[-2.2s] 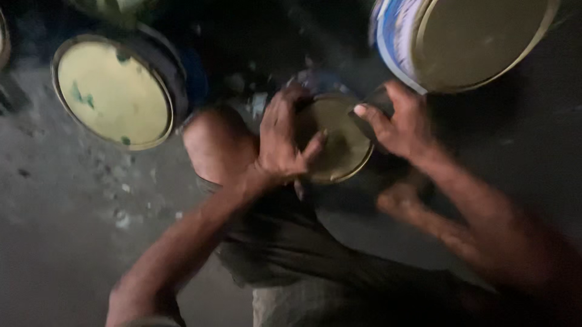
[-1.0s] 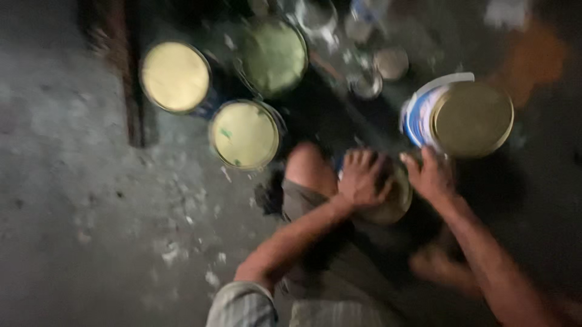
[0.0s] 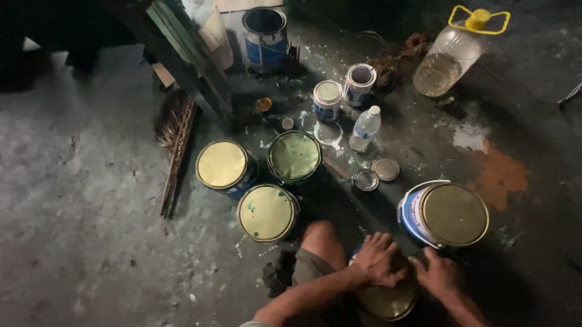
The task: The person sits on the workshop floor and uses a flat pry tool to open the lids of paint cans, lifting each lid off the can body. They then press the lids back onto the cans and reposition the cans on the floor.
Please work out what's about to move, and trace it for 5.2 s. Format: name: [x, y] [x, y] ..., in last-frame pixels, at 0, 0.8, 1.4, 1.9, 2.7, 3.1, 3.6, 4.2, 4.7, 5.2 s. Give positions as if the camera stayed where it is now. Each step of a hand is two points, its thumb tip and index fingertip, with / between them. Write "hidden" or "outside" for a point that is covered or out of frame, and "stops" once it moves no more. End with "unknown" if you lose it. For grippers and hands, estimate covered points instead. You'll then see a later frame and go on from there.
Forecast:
small gold paint can lid: [385, 288] [384, 296] [384, 297] [368, 312] [322, 269] [281, 323] outside outside outside outside
flat metal pry tool: [417, 260] [428, 283] [418, 283] [404, 273] hidden hidden hidden hidden hidden outside
left hand: [403, 276]/[395, 248] [399, 292]/[394, 261] [396, 292]/[389, 266] [403, 294]/[399, 270] [304, 213]/[318, 216] [269, 245]/[281, 269] [301, 261]/[316, 280] [319, 284]/[330, 293] [331, 287]/[336, 298] [332, 287]/[332, 293]
right hand: [409, 259]/[422, 251] [420, 284]/[433, 286] [408, 283]/[425, 284] [392, 273]/[404, 259] [407, 326]/outside outside outside outside outside outside

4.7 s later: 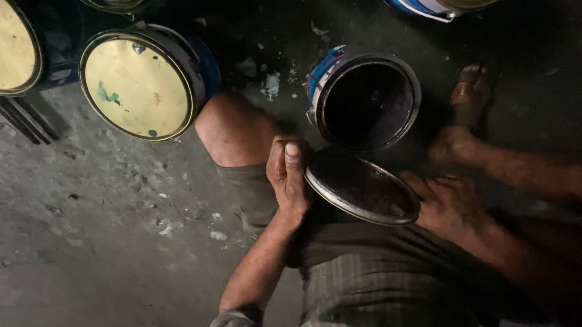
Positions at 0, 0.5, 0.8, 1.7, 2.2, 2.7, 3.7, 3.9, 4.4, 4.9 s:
small gold paint can lid: [362, 187] [356, 173] [379, 105] [367, 79] [377, 83] [373, 65] [333, 71] [335, 80] [339, 79] [324, 86]
small blue can of dark paint: [364, 100] [364, 100] [364, 100] [354, 71] [363, 81] [362, 64] [327, 55] [331, 51] [335, 54] [322, 64]
flat metal pry tool: hidden [384, 190] [410, 150] [407, 121] [418, 97] [405, 99] [379, 102] [377, 114] [399, 120] [458, 186]
left hand: [291, 149]/[304, 152] [295, 138]/[299, 142] [336, 91]/[330, 89] [342, 73]/[319, 42] [368, 60]/[337, 17] [355, 25]/[327, 8] outside/[292, 14] [299, 15]/[293, 20] [320, 19]/[292, 13] [364, 35]/[349, 19]
right hand: [390, 209]/[406, 175] [398, 196]/[417, 195] [407, 116]/[418, 142] [381, 93]/[406, 110] [385, 69]/[399, 81] [367, 56]/[378, 66] [354, 77]/[371, 87] [352, 85]/[372, 92] [371, 107]/[386, 92] [449, 190]/[440, 183]

